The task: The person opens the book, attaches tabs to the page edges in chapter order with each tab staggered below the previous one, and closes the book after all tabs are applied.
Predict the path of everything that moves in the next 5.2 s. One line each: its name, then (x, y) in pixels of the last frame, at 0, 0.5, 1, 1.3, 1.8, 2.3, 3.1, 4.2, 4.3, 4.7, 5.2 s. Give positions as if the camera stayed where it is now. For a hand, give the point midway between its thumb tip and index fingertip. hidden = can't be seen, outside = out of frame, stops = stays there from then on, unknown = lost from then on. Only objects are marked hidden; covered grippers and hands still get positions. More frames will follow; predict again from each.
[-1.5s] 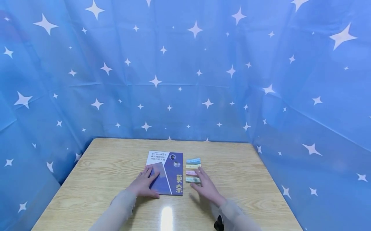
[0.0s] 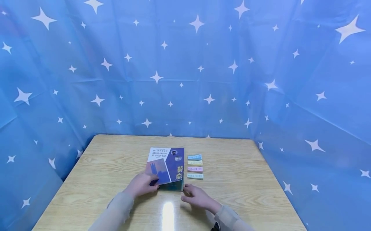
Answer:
purple-covered picture book: (165, 167) (165, 167) (165, 168) (165, 167) (164, 166) (163, 165) (160, 166) (145, 167) stops
left hand: (164, 184) (164, 183) (163, 182) (166, 179) (181, 188) (183, 186) (173, 172) (157, 169) stops
right hand: (187, 193) (186, 197) (185, 195) (181, 187) (179, 176) (176, 170) (181, 179) (177, 189) (177, 188) unknown

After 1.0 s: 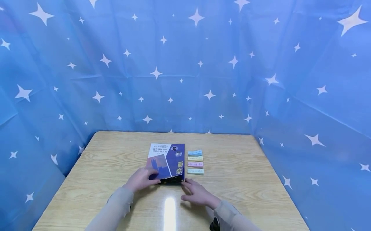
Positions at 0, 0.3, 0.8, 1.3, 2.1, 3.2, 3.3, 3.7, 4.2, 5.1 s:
purple-covered picture book: (166, 164) (165, 163) (164, 162) (163, 161) (161, 162) (146, 163) stops
left hand: (164, 178) (167, 175) (181, 183) (184, 181) (174, 168) (157, 165) stops
right hand: (186, 190) (182, 182) (179, 172) (176, 166) (181, 174) (178, 184) (178, 184) unknown

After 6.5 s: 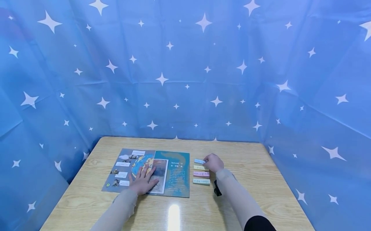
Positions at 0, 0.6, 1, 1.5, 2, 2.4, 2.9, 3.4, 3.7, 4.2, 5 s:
blue sticky tab with handwriting: (201, 162) (203, 162) (205, 161) (204, 158) (201, 158) (200, 159) (194, 160) stops
left hand: (161, 174) (161, 175) (161, 174) (161, 174) (163, 172) (174, 167) (188, 161) (192, 162) (193, 164) stops
right hand: (208, 164) (211, 166) (211, 164) (213, 161) (209, 161) (207, 162) (203, 163) stops

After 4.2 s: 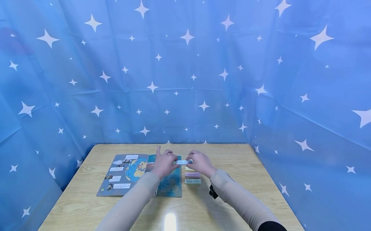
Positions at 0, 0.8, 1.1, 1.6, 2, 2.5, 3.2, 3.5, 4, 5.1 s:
blank blue sticky tab pad: hidden hidden hidden hidden hidden hidden (180, 166) (183, 170) (193, 183) (193, 189)
left hand: (184, 165) (184, 164) (184, 164) (183, 165) (183, 166) (183, 167) (180, 168) (183, 173) (192, 185) (192, 193)

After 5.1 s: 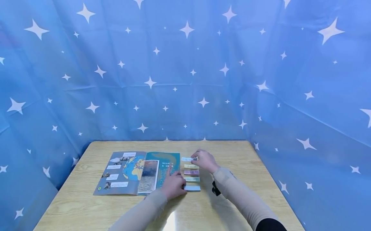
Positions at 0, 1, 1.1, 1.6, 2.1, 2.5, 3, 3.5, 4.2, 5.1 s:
left hand: (191, 192) (182, 171) (181, 167) (180, 163) (182, 163) (182, 163) (182, 163) (182, 164) (182, 164) (185, 164)
right hand: (195, 161) (191, 158) (190, 158) (189, 159) (188, 159) (188, 159) (191, 159) (192, 165) (174, 202) (174, 203)

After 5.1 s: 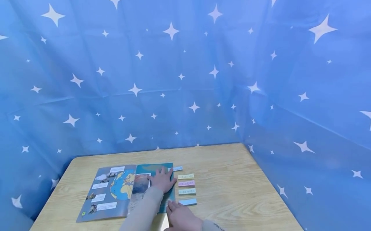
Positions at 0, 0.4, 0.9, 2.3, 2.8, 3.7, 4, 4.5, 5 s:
left hand: (179, 174) (179, 175) (178, 172) (166, 200) (159, 203) (156, 202) (155, 202) (155, 203) (155, 205)
right hand: (169, 221) (169, 220) (169, 221) (169, 221) (170, 218) (186, 207) (181, 215) (180, 218) (180, 219)

